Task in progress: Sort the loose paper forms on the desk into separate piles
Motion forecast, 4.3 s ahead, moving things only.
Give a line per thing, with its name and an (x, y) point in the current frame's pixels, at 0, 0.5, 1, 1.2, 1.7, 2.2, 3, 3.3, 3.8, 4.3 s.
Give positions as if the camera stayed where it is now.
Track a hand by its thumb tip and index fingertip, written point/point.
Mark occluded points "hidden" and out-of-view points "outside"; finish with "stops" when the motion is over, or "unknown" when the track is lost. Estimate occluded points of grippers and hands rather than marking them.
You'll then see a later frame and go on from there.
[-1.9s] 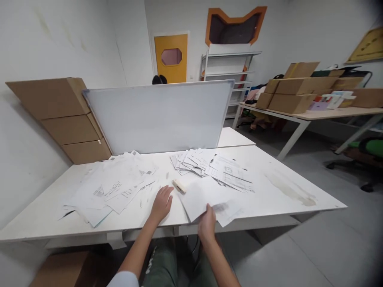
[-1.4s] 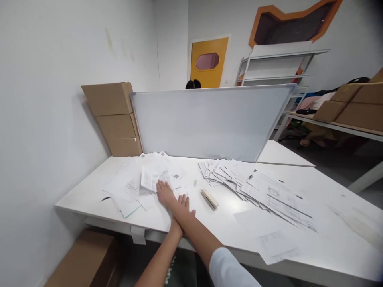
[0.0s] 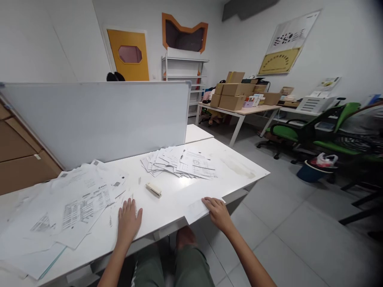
white forms with faint print: (199, 209) (205, 194) (210, 180) (218, 185) (218, 191) (214, 191) (207, 191) (187, 219) (194, 234) (180, 236)
left hand: (139, 210)/(133, 202) (138, 210)/(133, 202) (139, 211)/(134, 203) (138, 211)/(134, 202) (138, 212)/(134, 203) (139, 210)/(134, 202) (139, 212)/(138, 202) (182, 243)/(190, 220) (173, 230)/(173, 225) (158, 236)/(154, 227)

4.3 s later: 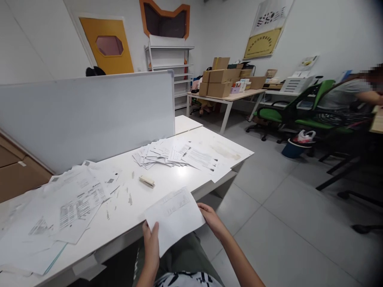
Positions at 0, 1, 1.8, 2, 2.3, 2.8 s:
white forms with faint print: (174, 218) (150, 196) (149, 198) (149, 198) (165, 204) (169, 193)
left hand: (154, 222)/(150, 215) (134, 196)/(122, 189) (126, 205)/(129, 201) (127, 201)/(127, 201) (124, 200)/(129, 200) (150, 183)/(149, 176)
right hand: (196, 207)/(193, 209) (169, 186)/(167, 182) (170, 192)/(168, 189) (168, 191)/(165, 189) (180, 190)/(178, 190) (183, 183)/(181, 183)

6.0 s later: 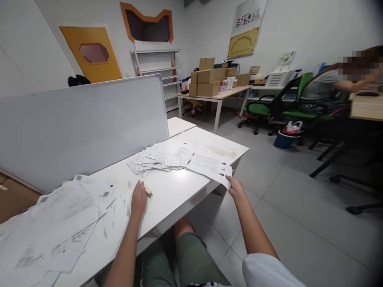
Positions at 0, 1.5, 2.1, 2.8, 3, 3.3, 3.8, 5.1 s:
white forms with printed grid: (209, 167) (143, 256) (157, 234) (137, 218) (138, 220) (145, 230) (158, 224) (170, 205)
left hand: (143, 188)/(144, 182) (139, 267)/(141, 256) (137, 258)/(132, 248) (116, 241)/(113, 234) (120, 237)/(116, 233) (128, 236)/(120, 227) (132, 241)/(133, 244) (137, 243)/(138, 238)
right hand: (222, 174)/(224, 172) (204, 194)/(201, 193) (176, 229)/(173, 227) (159, 211)/(159, 208) (159, 216)/(159, 213) (164, 217)/(162, 215) (176, 208)/(173, 208) (180, 185)/(176, 186)

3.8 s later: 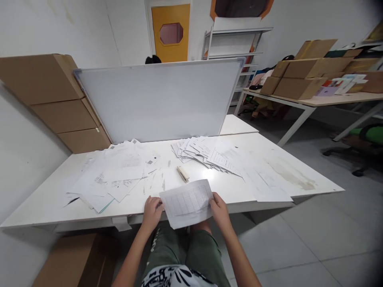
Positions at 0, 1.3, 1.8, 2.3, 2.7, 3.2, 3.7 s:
white forms with printed grid: (187, 203) (200, 195) (199, 192) (199, 191) (198, 192) (200, 194) (201, 190)
left hand: (163, 203)/(163, 206) (165, 207)/(167, 204) (166, 207)/(167, 203) (166, 207)/(167, 203) (166, 207)/(167, 203) (168, 204)/(169, 200) (182, 188)/(190, 178)
right hand: (210, 200)/(206, 198) (219, 182)/(213, 181) (219, 180)/(214, 179) (217, 179)/(214, 176) (217, 180)/(214, 178) (218, 182)/(216, 177) (220, 184)/(217, 177)

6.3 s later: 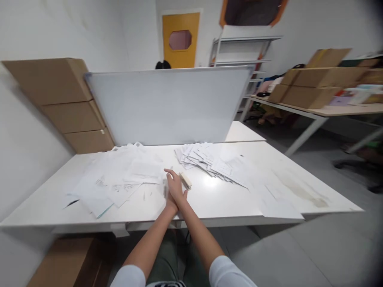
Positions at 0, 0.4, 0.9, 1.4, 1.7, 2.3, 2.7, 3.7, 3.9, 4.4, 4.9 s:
white form with text lines: hidden hidden (240, 164) (234, 159) (235, 161) (236, 161) (236, 161) (233, 161) (229, 164) (198, 198) (194, 195)
white form with boxed header: (279, 203) (277, 192) (271, 188) (271, 188) (271, 188) (271, 188) (271, 188) (271, 188) (271, 188) (238, 203) (237, 210)
right hand: (172, 181)/(170, 173) (255, 195)/(266, 192) (244, 169)/(251, 166) (233, 165)/(242, 164) (233, 166)/(242, 164) (234, 166)/(240, 164) (235, 167)/(242, 163) (246, 168)/(244, 166) (238, 178)/(236, 174) (218, 207)/(217, 196) (231, 218)/(224, 205)

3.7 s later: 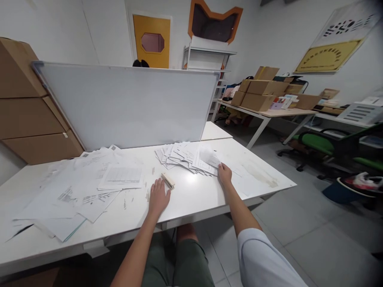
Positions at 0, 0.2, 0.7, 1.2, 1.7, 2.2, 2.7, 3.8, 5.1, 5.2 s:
white form with text lines: (210, 159) (207, 162) (182, 199) (178, 196) hidden hidden hidden hidden hidden hidden
white form with boxed header: (243, 183) (243, 183) (218, 197) (217, 204) (188, 199) (185, 190) (180, 197) (176, 191) (182, 194) (187, 199)
right hand: (221, 164)/(219, 163) (216, 174)/(214, 171) (201, 204)/(199, 194) (213, 213)/(206, 201) (170, 214)/(175, 198) (200, 195)/(206, 185) (198, 200)/(198, 189) (193, 203)/(192, 193) (202, 200)/(200, 193) (208, 199)/(205, 191)

